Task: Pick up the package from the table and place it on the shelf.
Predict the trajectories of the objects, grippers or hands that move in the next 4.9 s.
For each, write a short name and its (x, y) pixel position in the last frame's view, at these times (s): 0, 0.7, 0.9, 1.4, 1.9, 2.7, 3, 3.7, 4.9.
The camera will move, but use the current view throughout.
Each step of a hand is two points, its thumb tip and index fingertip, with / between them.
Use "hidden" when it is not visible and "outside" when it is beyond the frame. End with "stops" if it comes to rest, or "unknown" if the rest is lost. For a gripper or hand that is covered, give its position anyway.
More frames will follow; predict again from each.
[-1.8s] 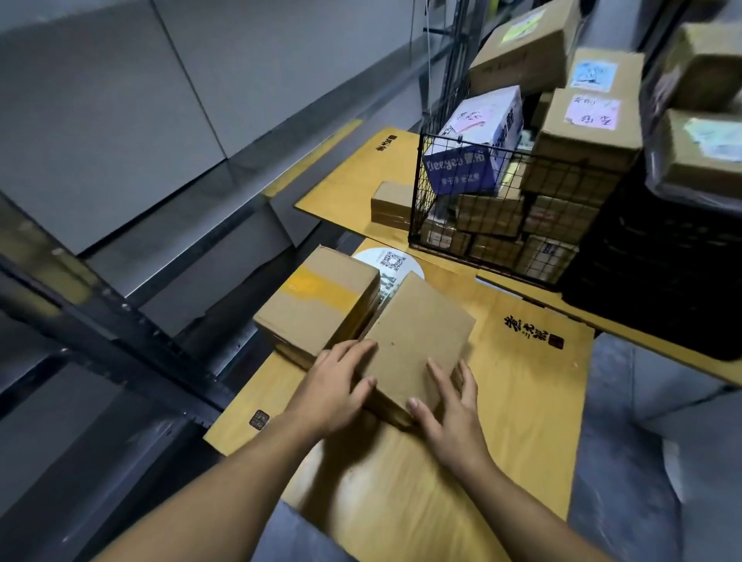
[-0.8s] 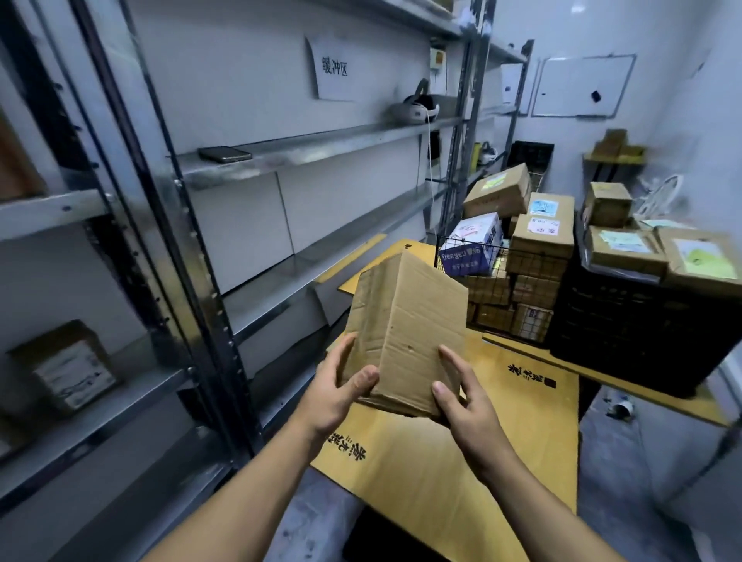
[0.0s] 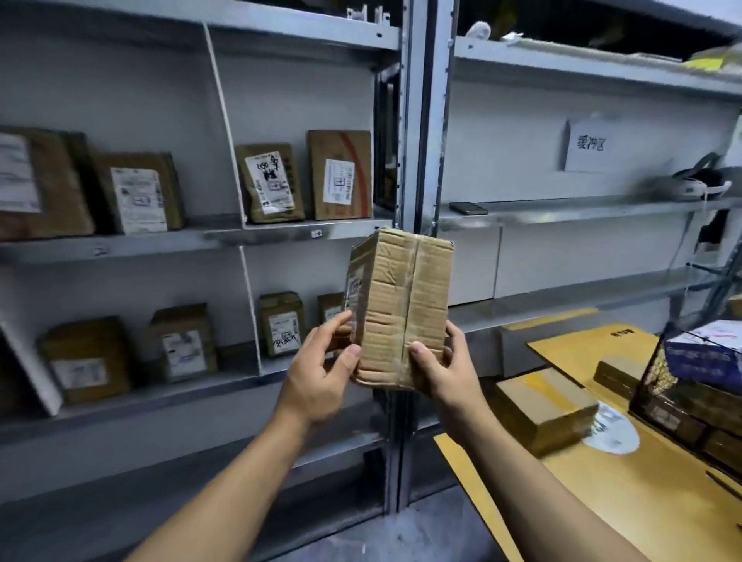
cardboard box marked 7786: (399, 308) (88, 378) outside outside outside outside outside outside hidden
left hand: (355, 348)/(354, 314) (87, 435)/(48, 389) outside outside outside outside outside outside (204, 378)/(230, 352)
right hand: (409, 345)/(428, 319) (223, 380)/(217, 341) (76, 378)/(88, 340) outside outside outside outside outside (250, 436)/(288, 428)

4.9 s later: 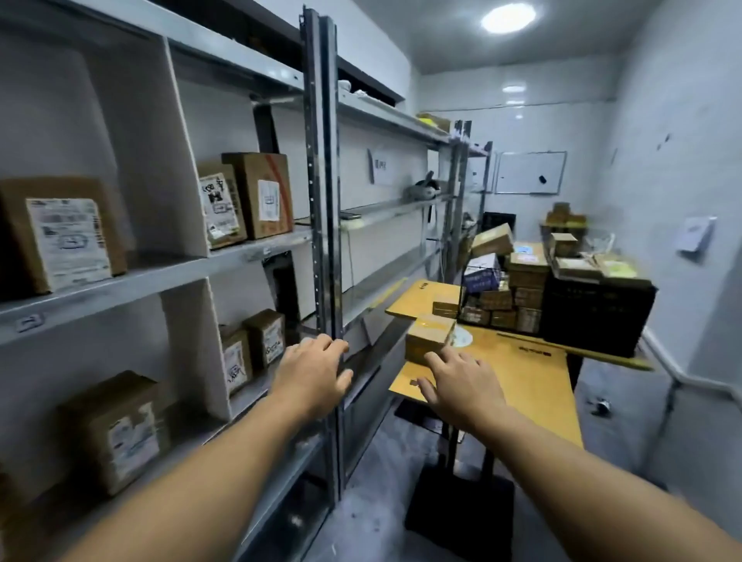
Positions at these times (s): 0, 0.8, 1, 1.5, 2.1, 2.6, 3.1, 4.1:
cardboard box with yellow tape: (430, 338) (430, 338) (430, 338) (432, 333) (429, 338) (417, 316) (402, 309) (417, 340)
left hand: (352, 364)/(347, 342) (403, 316)/(403, 306) (406, 320)/(406, 311) (422, 320)/(421, 314) (422, 332)/(416, 325) (396, 314)/(395, 306) (398, 318)/(379, 314) (419, 382)/(404, 363)
right hand: (415, 377)/(425, 364) (436, 330)/(445, 325) (437, 330)/(446, 327) (441, 329)/(444, 326) (437, 331)/(440, 330) (431, 320)/(435, 312) (427, 323)/(424, 309) (460, 352)/(445, 336)

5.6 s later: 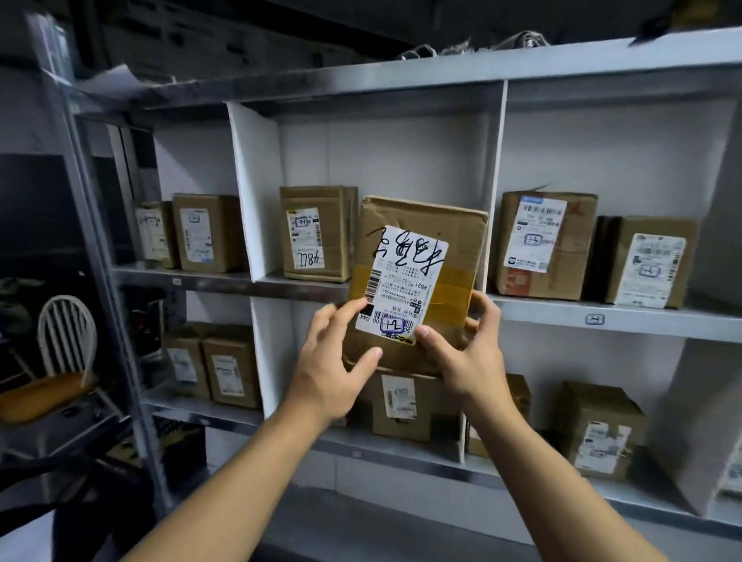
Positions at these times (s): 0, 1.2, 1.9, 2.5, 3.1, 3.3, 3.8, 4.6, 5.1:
cardboard box with yellow tape: (415, 284) (405, 238) (399, 236) stops
plain box with white and blue label: (208, 233) (208, 233) (208, 233) (208, 233) (208, 233) (206, 236) (219, 237) (226, 235) (236, 235)
left hand: (376, 350)/(364, 301) (348, 286)/(348, 271) (259, 285)/(261, 263) (137, 255)/(134, 233) (136, 220)/(132, 201) (142, 216)/(138, 199) (171, 208)/(175, 192) (154, 205)/(158, 193) (162, 210)/(167, 201)
right hand: (416, 327)/(465, 288) (407, 256)/(439, 235) (319, 278)/(330, 265) (189, 254)/(196, 234) (184, 214)/(191, 196) (187, 214)/(191, 191) (199, 208)/(204, 190) (179, 198)/(188, 180) (193, 205)/(201, 192)

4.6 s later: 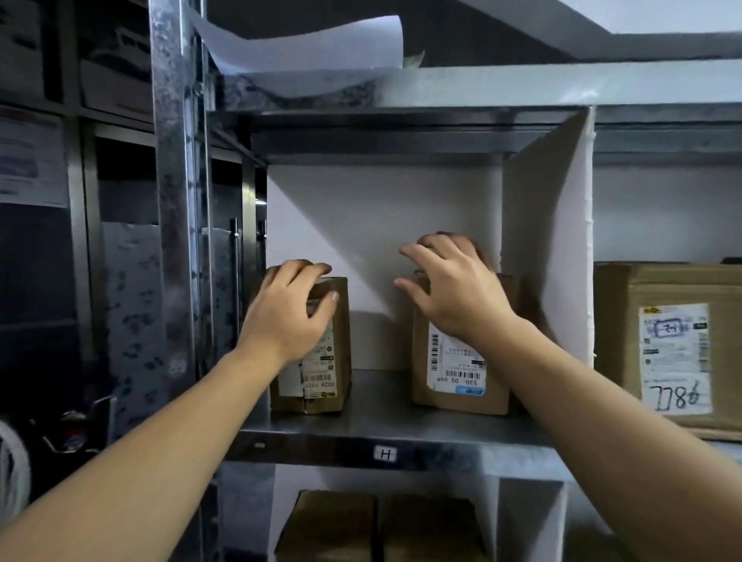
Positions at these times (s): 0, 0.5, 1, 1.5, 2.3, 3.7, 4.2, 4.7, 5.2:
left hand: (333, 290)/(324, 266) (337, 300)/(331, 280) (337, 297)/(330, 275) (402, 312)/(398, 287) outside (725, 313)/(696, 257) outside/(736, 266) outside outside
right hand: (397, 278)/(404, 244) (398, 288)/(402, 265) (411, 287)/(424, 258) (474, 317)/(486, 295) outside outside outside outside outside

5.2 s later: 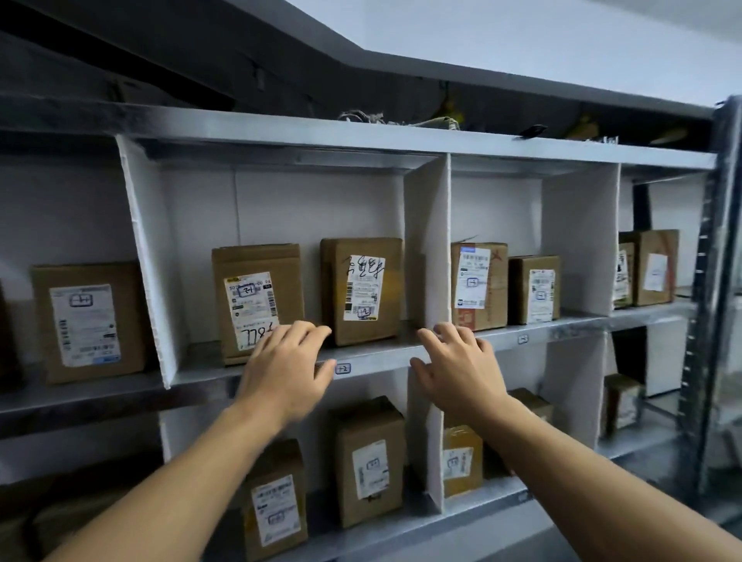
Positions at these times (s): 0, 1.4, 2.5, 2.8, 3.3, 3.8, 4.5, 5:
box with red print and blue-topped label: (479, 285) (479, 285) (452, 291) (440, 292) stops
left hand: (335, 355)/(330, 322) (500, 272)/(490, 249) (472, 257)/(458, 236) (503, 248)/(493, 229) (543, 271)/(531, 250) (542, 272)/(533, 252) (562, 269)/(552, 246) (615, 300)/(598, 281)
right hand: (410, 359)/(418, 335) (525, 273)/(526, 256) (490, 253)/(486, 237) (523, 245)/(517, 230) (547, 268)/(540, 253) (554, 269)/(552, 254) (573, 270)/(569, 252) (650, 313)/(641, 296)

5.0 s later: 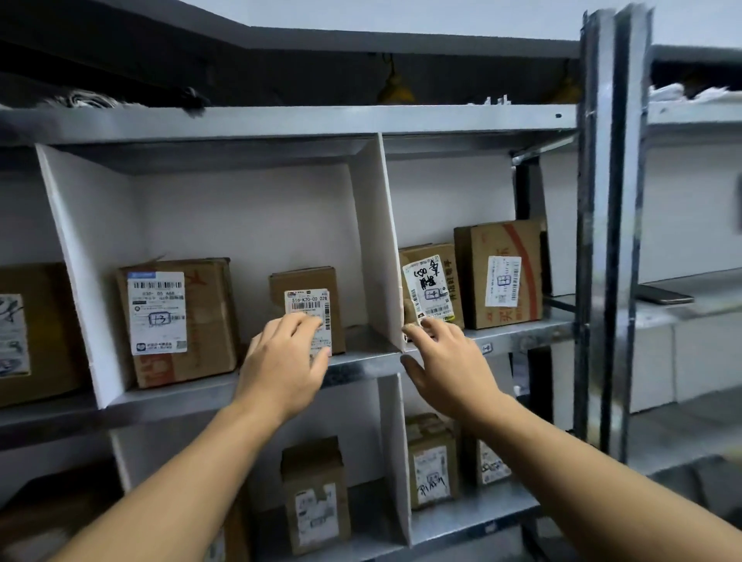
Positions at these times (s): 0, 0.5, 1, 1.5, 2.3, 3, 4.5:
box with curved red stripe: (500, 273) (500, 273) (500, 273) (503, 276) (521, 271) (529, 267) (529, 267)
small box with scribbled crumpled label: (430, 290) (430, 290) (430, 290) (430, 290) (430, 290) (438, 289) (450, 287)
left hand: (326, 343)/(318, 313) (443, 295)/(438, 266) (493, 238)/(486, 208) (486, 241)/(475, 222) (482, 227)/(469, 205) (436, 254)/(424, 241) (458, 271)/(453, 246)
right hand: (403, 357)/(406, 329) (492, 310)/(495, 286) (520, 246)/(525, 222) (517, 241)/(523, 215) (515, 239)/(519, 216) (447, 266)/(446, 233) (492, 295)/(496, 273)

